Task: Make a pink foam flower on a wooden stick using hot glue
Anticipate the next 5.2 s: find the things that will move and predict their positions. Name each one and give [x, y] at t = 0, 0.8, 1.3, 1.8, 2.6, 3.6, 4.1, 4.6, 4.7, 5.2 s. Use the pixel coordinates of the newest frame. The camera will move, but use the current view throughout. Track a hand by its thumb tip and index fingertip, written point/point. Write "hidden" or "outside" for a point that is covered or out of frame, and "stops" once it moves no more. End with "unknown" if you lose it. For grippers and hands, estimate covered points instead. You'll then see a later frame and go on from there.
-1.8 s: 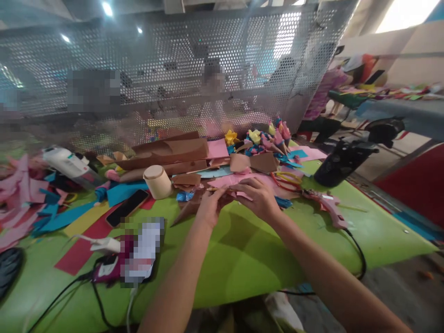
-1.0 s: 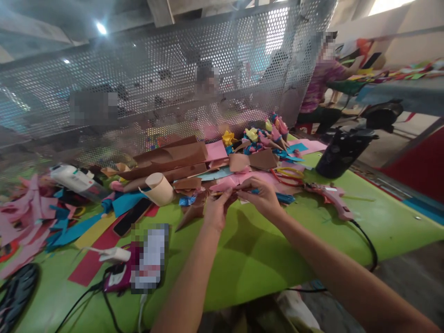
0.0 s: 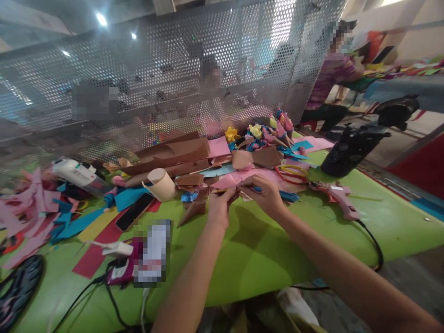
pink foam flower on a wooden stick: [229, 189] [227, 188] [228, 182] [229, 182] [230, 184] [235, 187] [235, 185] [237, 188] stops
left hand: [239, 187]/[232, 186] [234, 184]/[228, 184] [231, 182]/[226, 185] [233, 183]/[228, 183] [230, 182]/[227, 183] [239, 190]/[233, 172] [235, 184]/[235, 177] [241, 188]/[242, 184] [246, 191]/[243, 185] [242, 187]/[244, 187]
right hand: [241, 187]/[238, 189] [239, 192]/[238, 186] [240, 190]/[239, 190] [241, 191]/[238, 189] [239, 187]/[242, 184] [249, 186]/[254, 192] [242, 188]/[244, 186] stops

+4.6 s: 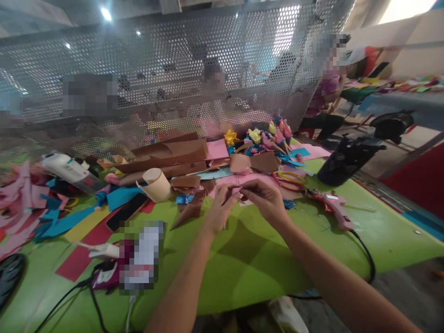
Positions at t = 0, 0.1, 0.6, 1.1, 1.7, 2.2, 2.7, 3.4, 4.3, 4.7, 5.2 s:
pink hot glue gun: [334, 204] [334, 204] [334, 204] [334, 204] [334, 204] [334, 204] [334, 204] [333, 204] [338, 201] [295, 206] [284, 205]
left hand: [238, 192]/[239, 188] [243, 196]/[240, 189] [239, 191]/[241, 192] [237, 191]/[239, 197] [235, 195]/[236, 196] [233, 196]/[233, 198] [233, 197]/[233, 195] [233, 196]/[232, 195] [234, 197]/[234, 197] stops
right hand: [241, 192]/[241, 189] [241, 192]/[242, 189] [243, 193]/[243, 191] [243, 195]/[237, 196] [242, 197]/[235, 197] [241, 199]/[235, 199] [248, 209]/[237, 199] [325, 204]/[335, 201] [327, 212]/[326, 208] [282, 209]/[281, 218] [272, 211]/[277, 221]

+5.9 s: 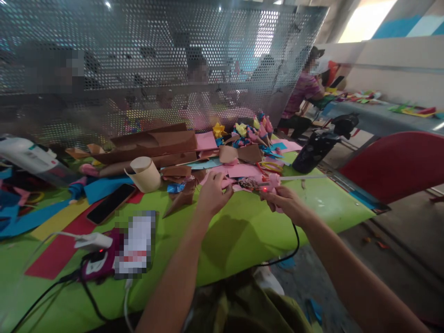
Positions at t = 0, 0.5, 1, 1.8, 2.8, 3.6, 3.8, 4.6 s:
pink foam flower on a wooden stick: [226, 184] [225, 184] [225, 183] [225, 183] [222, 182] [233, 182] [235, 183] [239, 183]
pink hot glue gun: [268, 185] [268, 185] [270, 185] [270, 186] [297, 187] [301, 184] stops
left hand: [230, 185]/[227, 182] [230, 185]/[227, 182] [228, 184]/[226, 182] [228, 184]/[226, 182] [229, 183]/[226, 179] [241, 185]/[238, 181] [242, 186]/[240, 182] [243, 184]/[244, 184]
right hand: [258, 192]/[264, 202] [257, 192]/[264, 202] [260, 191]/[265, 203] [260, 191]/[267, 203] [294, 184]/[305, 198] [241, 184]/[243, 185] [243, 184]/[245, 185] [246, 183]/[247, 186]

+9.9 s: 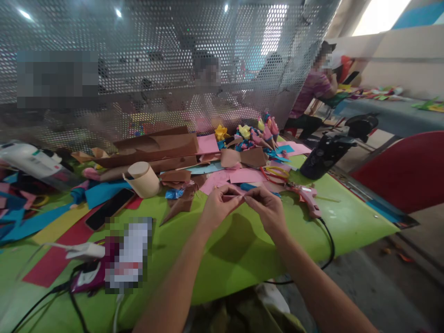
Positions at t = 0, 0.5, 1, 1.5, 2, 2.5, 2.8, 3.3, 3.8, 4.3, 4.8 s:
left hand: [244, 197]/[240, 198] [241, 197]/[238, 198] [241, 195]/[238, 195] [236, 192]/[234, 192] [242, 197]/[240, 196] [242, 198]/[240, 198] [244, 197]/[240, 197] [242, 195]/[239, 195] stops
right hand: [244, 198]/[245, 200] [241, 199]/[243, 198] [243, 198]/[245, 199] [251, 191]/[248, 197] [243, 199]/[245, 198] stops

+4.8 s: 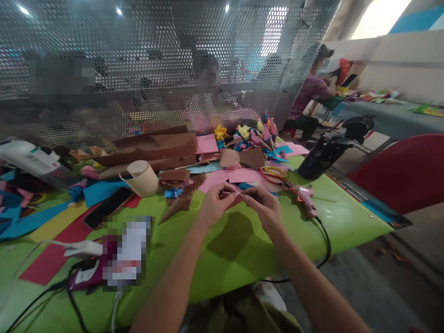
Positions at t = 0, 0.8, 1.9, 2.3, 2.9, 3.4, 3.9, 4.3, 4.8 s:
pink foam flower on a wooden stick: [234, 191] [234, 192] [233, 190] [233, 190] [222, 188] [211, 183] stops
right hand: [242, 196]/[242, 196] [242, 197]/[243, 199] [240, 197]/[242, 198] [241, 197]/[243, 199] [236, 188]/[235, 188] [221, 177]/[223, 181] [225, 180]/[229, 184] [222, 185]/[228, 191] [223, 181]/[227, 187]

